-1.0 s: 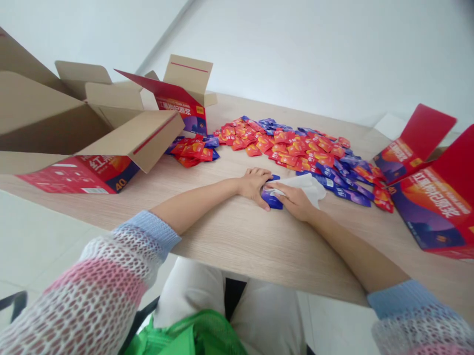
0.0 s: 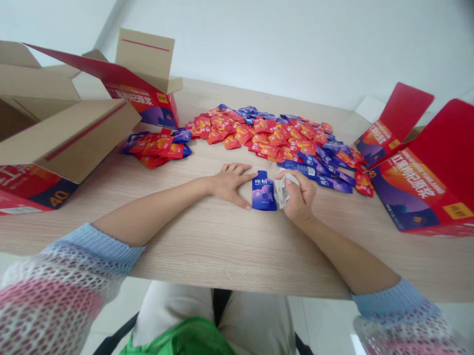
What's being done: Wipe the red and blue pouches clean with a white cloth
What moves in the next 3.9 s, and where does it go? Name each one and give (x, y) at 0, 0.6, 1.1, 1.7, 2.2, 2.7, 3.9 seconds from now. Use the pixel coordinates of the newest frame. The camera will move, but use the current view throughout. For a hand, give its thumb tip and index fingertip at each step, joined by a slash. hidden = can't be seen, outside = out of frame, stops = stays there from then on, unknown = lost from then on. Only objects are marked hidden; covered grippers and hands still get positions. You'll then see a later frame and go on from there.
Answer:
blue pouch: (263, 192) (259, 190) (249, 199) (246, 195) (248, 201) (254, 200) (254, 198)
white cloth: (286, 190) (286, 189) (302, 184) (284, 200) (288, 186) (293, 185) (300, 195)
left hand: (250, 212)/(259, 175) (255, 208)/(264, 177) (235, 213)/(260, 183) (236, 207)/(259, 182) (232, 212)/(257, 180) (238, 213)/(258, 179) (238, 215)/(260, 180)
right hand: (289, 181)/(277, 182) (264, 189)/(277, 179) (279, 175)/(288, 173) (240, 217)/(237, 204) (255, 195)/(248, 187) (264, 187)/(256, 179) (273, 180)/(281, 174)

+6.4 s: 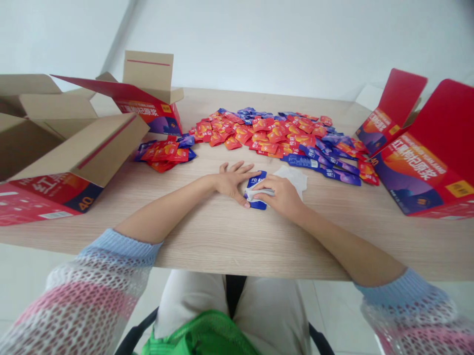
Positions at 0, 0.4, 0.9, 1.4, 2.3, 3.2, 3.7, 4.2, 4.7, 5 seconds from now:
white cloth: (285, 182) (299, 177) (303, 179) (276, 189) (275, 197) (297, 184) (272, 192) (288, 185) (290, 189) (291, 198)
right hand: (255, 194)/(254, 189) (262, 176)/(263, 173) (268, 173)/(267, 170) (253, 204)/(248, 200) (266, 193)/(259, 187) (276, 174)/(273, 170) (255, 200)/(248, 195) (268, 179)/(273, 173) (277, 175)/(278, 174) (269, 192)/(265, 187)

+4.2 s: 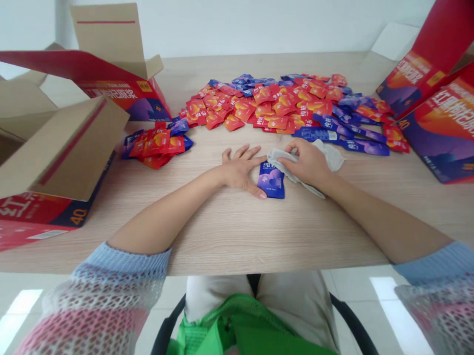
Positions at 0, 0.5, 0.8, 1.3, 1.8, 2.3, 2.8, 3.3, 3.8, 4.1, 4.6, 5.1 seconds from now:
blue pouch: (271, 178) (270, 177) (269, 176) (269, 174) (268, 172) (267, 171) (270, 177) (265, 168) (264, 181) (262, 179) (271, 177) (267, 166)
white cloth: (305, 166) (313, 171) (318, 184) (323, 172) (334, 167) (312, 186) (322, 168) (312, 187) (304, 177) (324, 173) (328, 165) (322, 161)
right hand: (280, 160)/(285, 153) (296, 157)/(295, 154) (291, 178)/(284, 173) (276, 173)/(270, 169) (308, 145)/(300, 141) (269, 190)/(257, 186) (279, 161)/(275, 155) (273, 187)/(258, 185) (270, 187)/(262, 164) (275, 174)/(286, 148) (305, 143)/(305, 138) (324, 138)/(311, 135)

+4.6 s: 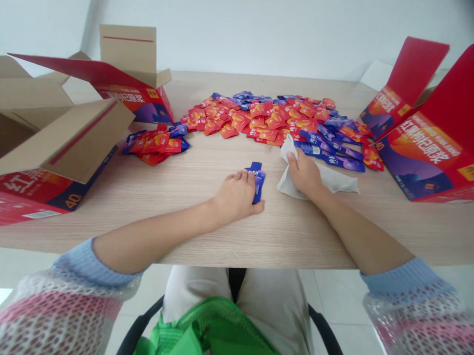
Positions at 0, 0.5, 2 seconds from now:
blue pouch: (256, 181) (254, 172) (256, 179)
white cloth: (310, 176) (301, 170) (299, 169)
left hand: (261, 198)/(255, 175) (239, 171)/(248, 161) (244, 167)/(251, 153)
right hand: (289, 154)/(291, 150) (301, 150)/(294, 147) (293, 154)/(287, 159)

